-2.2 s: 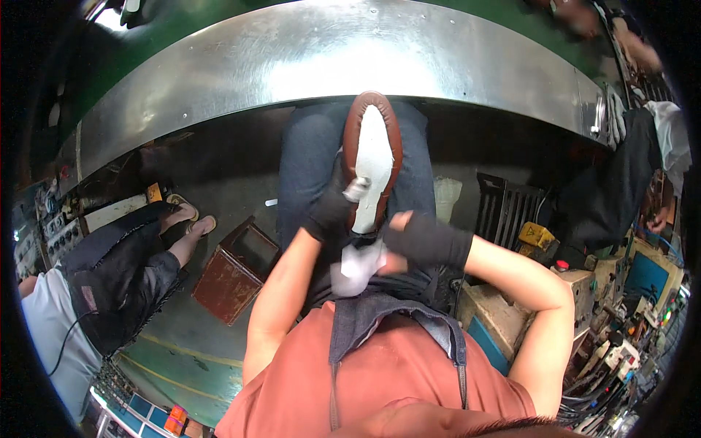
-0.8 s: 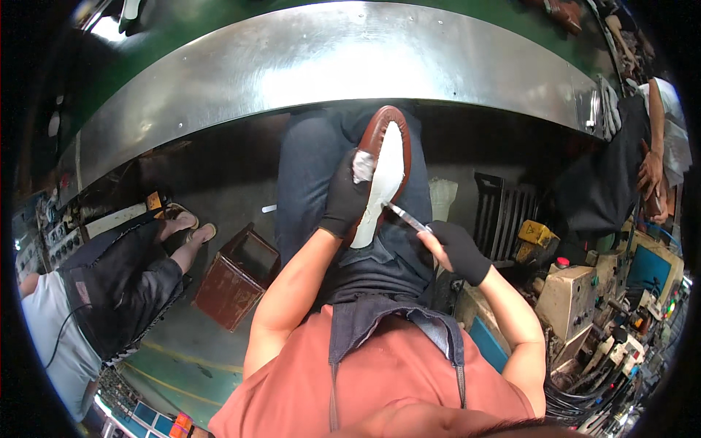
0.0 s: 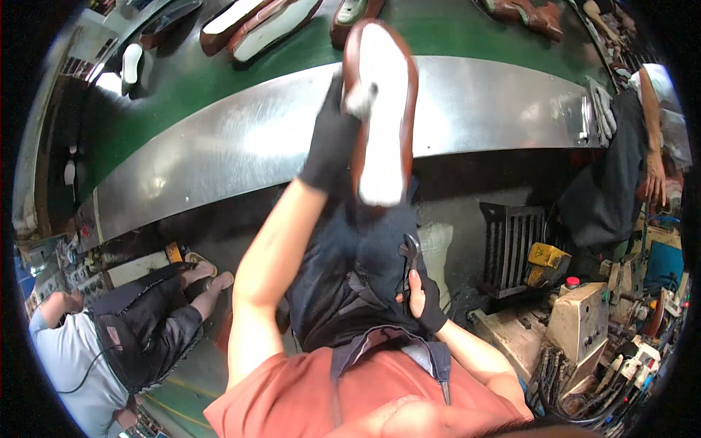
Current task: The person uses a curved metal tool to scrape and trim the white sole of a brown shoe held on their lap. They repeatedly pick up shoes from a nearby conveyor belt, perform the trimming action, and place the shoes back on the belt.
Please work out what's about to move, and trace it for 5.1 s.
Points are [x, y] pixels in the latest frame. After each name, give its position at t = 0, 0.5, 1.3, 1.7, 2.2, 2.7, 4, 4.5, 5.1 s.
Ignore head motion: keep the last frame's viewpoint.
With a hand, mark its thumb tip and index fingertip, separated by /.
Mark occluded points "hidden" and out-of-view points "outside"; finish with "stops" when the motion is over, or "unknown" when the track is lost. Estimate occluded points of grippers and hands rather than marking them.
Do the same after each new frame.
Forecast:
curved metal lasting pliers: [412, 261] [413, 266] [412, 261] [412, 264] [356, 258] hidden [381, 253] [398, 250] [389, 275]
brown shoe with white sole: [381, 115] outside stops
brown shoe with white sole: [353, 15] [362, 6] [363, 52] [328, 260] [344, 256] [330, 299] [365, 235] [363, 236] [366, 241]
left hand: [373, 93]/[368, 78] [360, 28]/[334, 18] [318, 96]/[316, 69] [336, 265]/[329, 233] [338, 205]/[358, 210] [281, 291]/[335, 274] [370, 262]/[338, 234] [350, 236]/[338, 216] [351, 277]/[352, 268]
right hand: [413, 270]/[404, 290] [418, 273]/[408, 291] [417, 270]/[409, 257] [417, 274]/[406, 290] [372, 248]/[359, 270] [360, 311]/[354, 298] [386, 260]/[406, 256] [393, 256]/[412, 262] [396, 287]/[401, 300]

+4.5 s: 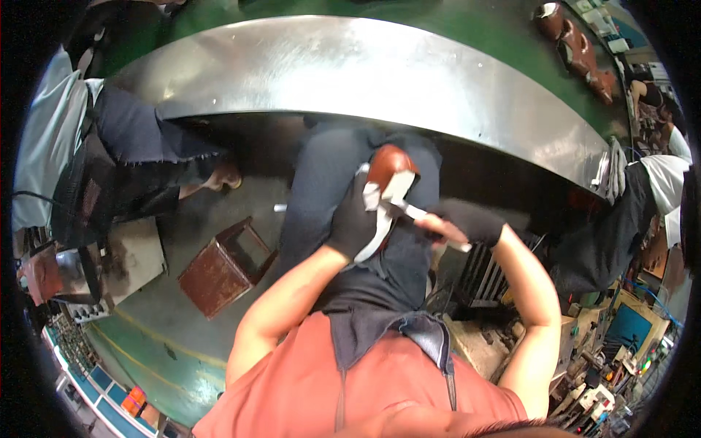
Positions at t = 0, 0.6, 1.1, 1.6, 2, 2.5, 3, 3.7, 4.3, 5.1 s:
curved metal lasting pliers: [422, 218] [399, 244] [396, 243] [422, 259] [391, 242] [415, 246] [406, 265] [410, 252] [402, 238] [414, 238]
brown shoe with white sole: [386, 197] [379, 205] [379, 205] [397, 214] [393, 205] [383, 196] [400, 205] [401, 202] [552, 15] [552, 15]
brown shoe with white sole: outside outside outside outside outside outside outside outside outside [376, 118]
left hand: [373, 193]/[364, 171] [355, 238]/[354, 231] [376, 261]/[362, 218] [382, 237]/[365, 202] [377, 252]/[359, 216] [357, 209]/[348, 185] [379, 201]/[373, 190] [390, 229]/[370, 169] [397, 2]/[386, 0] [302, 102]/[303, 76]
right hand: [418, 221]/[430, 234] [405, 256]/[403, 272] [404, 259]/[411, 261] [427, 280]/[428, 288] [395, 256]/[414, 252] [423, 257]/[427, 251] [414, 280]/[427, 278] [406, 260]/[397, 272] [413, 247]/[394, 263] [420, 250]/[398, 261]

